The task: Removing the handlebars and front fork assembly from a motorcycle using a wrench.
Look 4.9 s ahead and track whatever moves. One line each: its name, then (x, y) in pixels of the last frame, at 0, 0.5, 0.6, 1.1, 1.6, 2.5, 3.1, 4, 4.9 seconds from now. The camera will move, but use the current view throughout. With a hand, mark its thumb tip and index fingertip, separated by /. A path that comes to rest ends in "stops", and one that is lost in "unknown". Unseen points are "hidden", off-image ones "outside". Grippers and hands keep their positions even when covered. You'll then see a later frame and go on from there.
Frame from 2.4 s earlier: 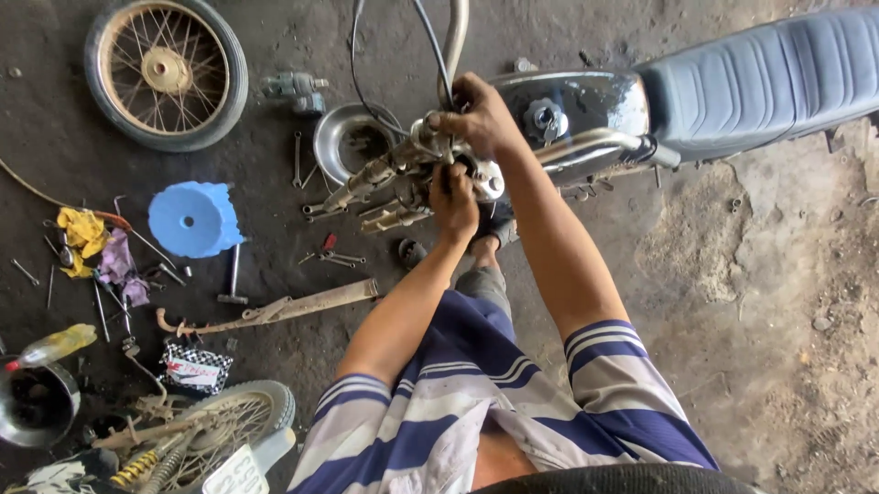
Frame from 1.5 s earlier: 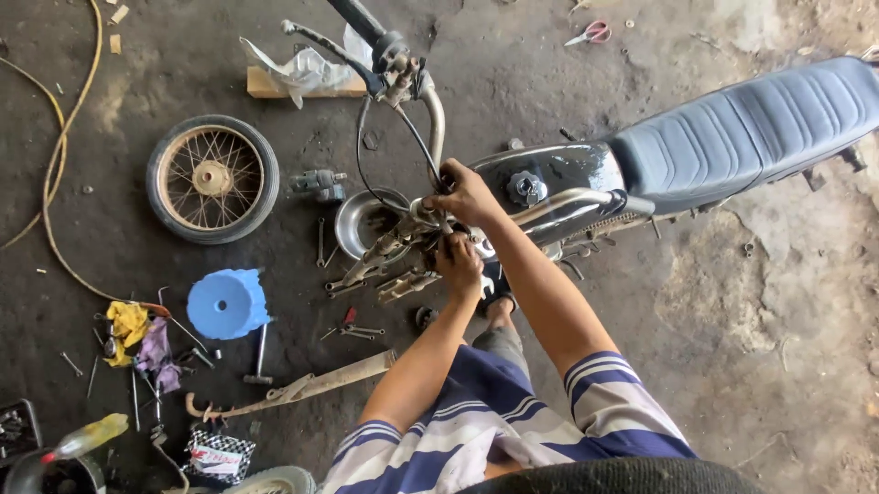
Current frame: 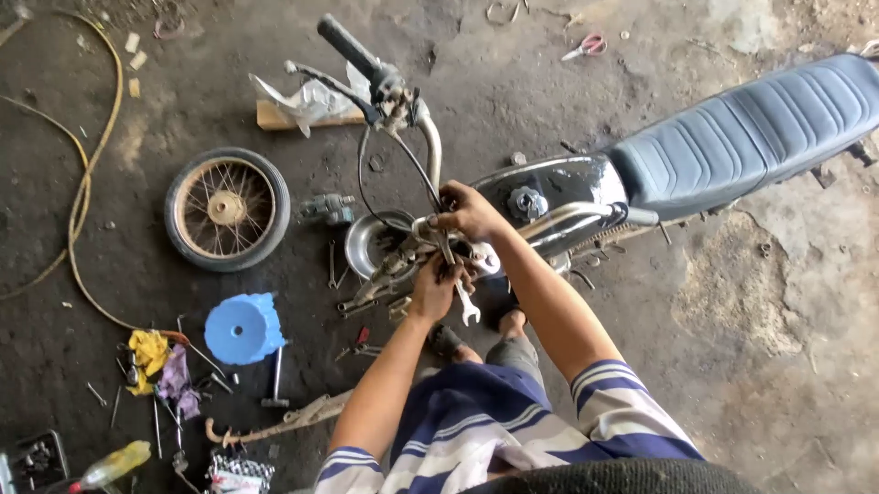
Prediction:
large silver combination wrench: (457, 280) (400, 255) (401, 262) (441, 278) (453, 276) (350, 386) (367, 369) (403, 351) (381, 223)
left hand: (459, 265)/(463, 267) (402, 257)/(406, 271) (411, 261)/(415, 277) (446, 262)/(450, 269) (456, 263)/(457, 263) (352, 378)/(365, 383) (370, 365)/(381, 369) (409, 381)/(403, 367) (370, 224)/(370, 222)
right hand: (430, 224)/(436, 202) (429, 227)/(437, 200) (430, 226)/(437, 201) (426, 218)/(433, 197) (428, 223)/(435, 199) (427, 244)/(428, 225) (416, 221)/(425, 217) (459, 228)/(470, 190) (423, 232)/(418, 244)

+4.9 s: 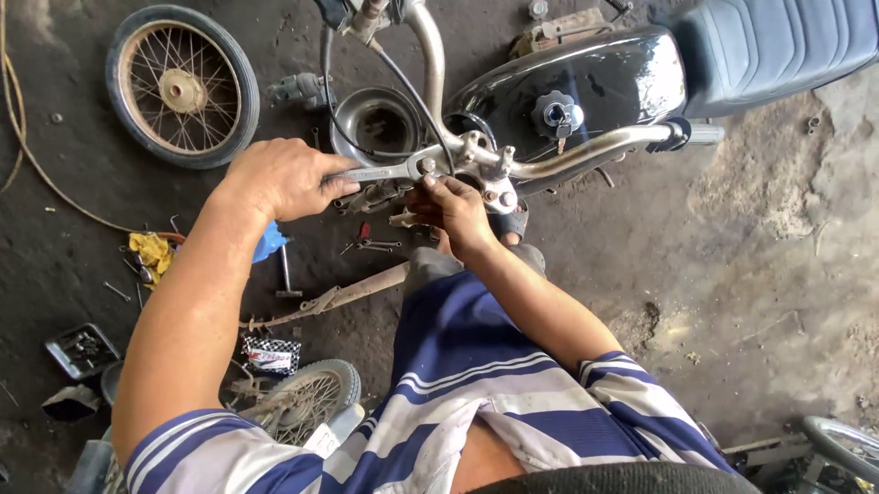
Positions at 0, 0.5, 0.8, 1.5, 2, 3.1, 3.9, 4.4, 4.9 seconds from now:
large silver combination wrench: (368, 174) (450, 228) (463, 230) (390, 209) (400, 230) (386, 220) (399, 226) (411, 236) (473, 225)
left hand: (354, 183)/(354, 171) (462, 246)/(463, 238) (481, 250)/(478, 240) (385, 237)/(380, 219) (393, 253)/(395, 248) (377, 240)/(380, 229) (394, 249)/(397, 234) (414, 257)/(415, 249) (480, 237)/(473, 228)
right hand: (422, 176)/(417, 189) (432, 180)/(431, 195) (441, 192)/(443, 208) (434, 177)/(427, 189) (418, 192)/(415, 197) (415, 184)/(417, 197) (419, 183)/(418, 197) (426, 187)/(429, 200) (427, 185)/(430, 200)

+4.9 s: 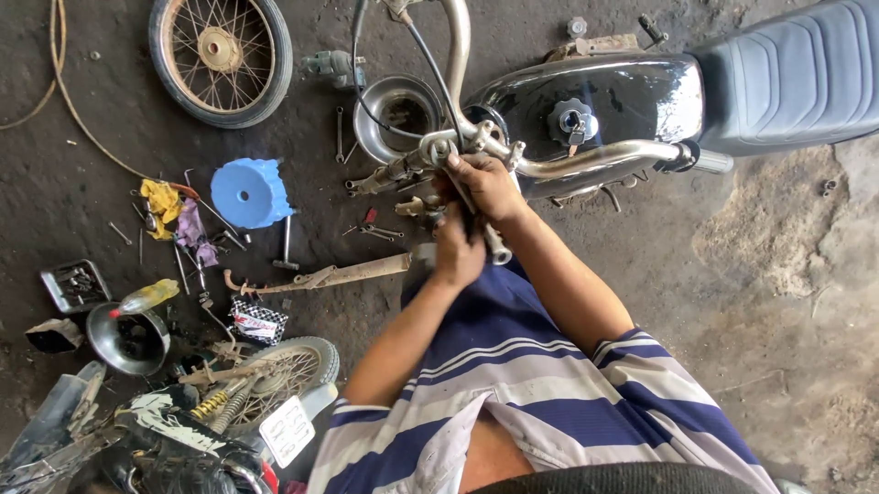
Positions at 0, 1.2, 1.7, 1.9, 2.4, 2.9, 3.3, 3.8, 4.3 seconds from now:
large silver combination wrench: (471, 204) (418, 199) (394, 192) (436, 200) (621, 215) (712, 193) (699, 188) stops
left hand: (476, 217)/(471, 207) (422, 218)/(424, 209) (385, 210)/(393, 204) (440, 228)/(434, 216) (435, 144)/(426, 141) (438, 146)/(419, 136) (442, 153)/(423, 133) (436, 144)/(425, 141) (428, 132)/(424, 127)
right hand: (433, 156)/(434, 173) (429, 154)/(428, 168) (426, 155)/(424, 171) (431, 155)/(429, 168) (625, 188)/(607, 187) (710, 145)/(709, 146) (704, 137)/(702, 143) stops

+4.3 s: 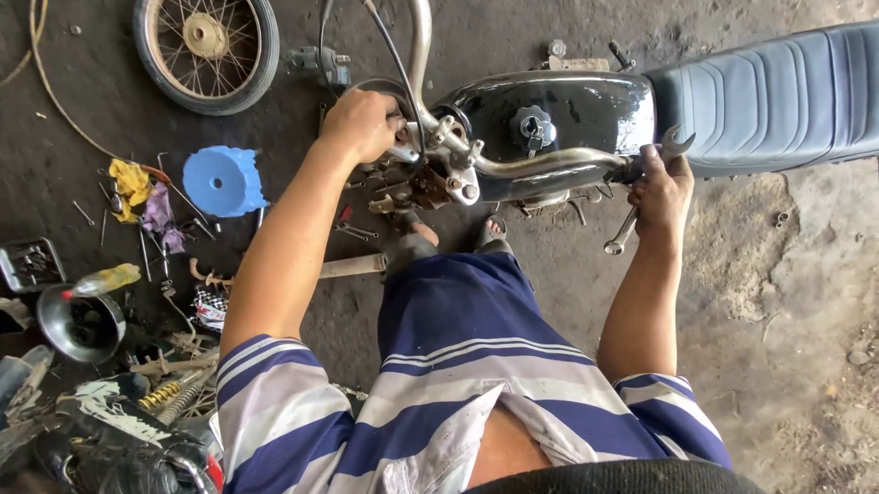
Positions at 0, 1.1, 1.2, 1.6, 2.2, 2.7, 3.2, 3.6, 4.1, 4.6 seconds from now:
large silver combination wrench: (644, 192) (577, 218) (539, 233) (429, 241) (459, 241) (537, 206) (451, 237) (494, 221) (465, 235) (460, 287)
left hand: (399, 126)/(395, 122) (325, 148)/(325, 143) (324, 139)/(319, 133) (394, 239)/(401, 235) (453, 264)/(454, 265) (561, 210)/(566, 212) (445, 262)/(442, 252) (514, 234)/(515, 234) (475, 254)/(471, 250) (477, 289)/(469, 284)
right hand: (653, 146)/(652, 150) (611, 191)/(586, 188) (568, 204)/(545, 206) (471, 226)/(471, 222) (619, 184)/(642, 140) (602, 192)/(622, 157) (466, 203)/(463, 218) (484, 195)/(482, 204) (472, 200)/(473, 212) (474, 197)/(482, 188)

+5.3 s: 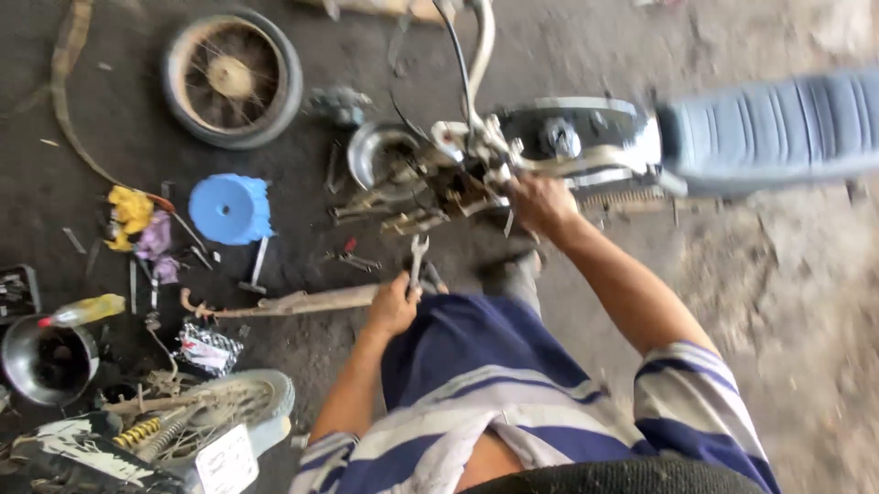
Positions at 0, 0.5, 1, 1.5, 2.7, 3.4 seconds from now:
large silver combination wrench: (415, 272) (476, 220) (529, 234) (510, 238) (489, 226) (492, 228)
left hand: (418, 288)/(414, 282) (464, 234)/(464, 233) (544, 241)/(534, 241) (525, 244)/(512, 241) (490, 242)/(492, 243) (492, 241)/(497, 246)
right hand: (516, 196)/(514, 186) (503, 198)/(507, 205) (514, 202)/(516, 199) (508, 199)/(513, 200) (506, 201)/(511, 203) (512, 201)/(519, 203)

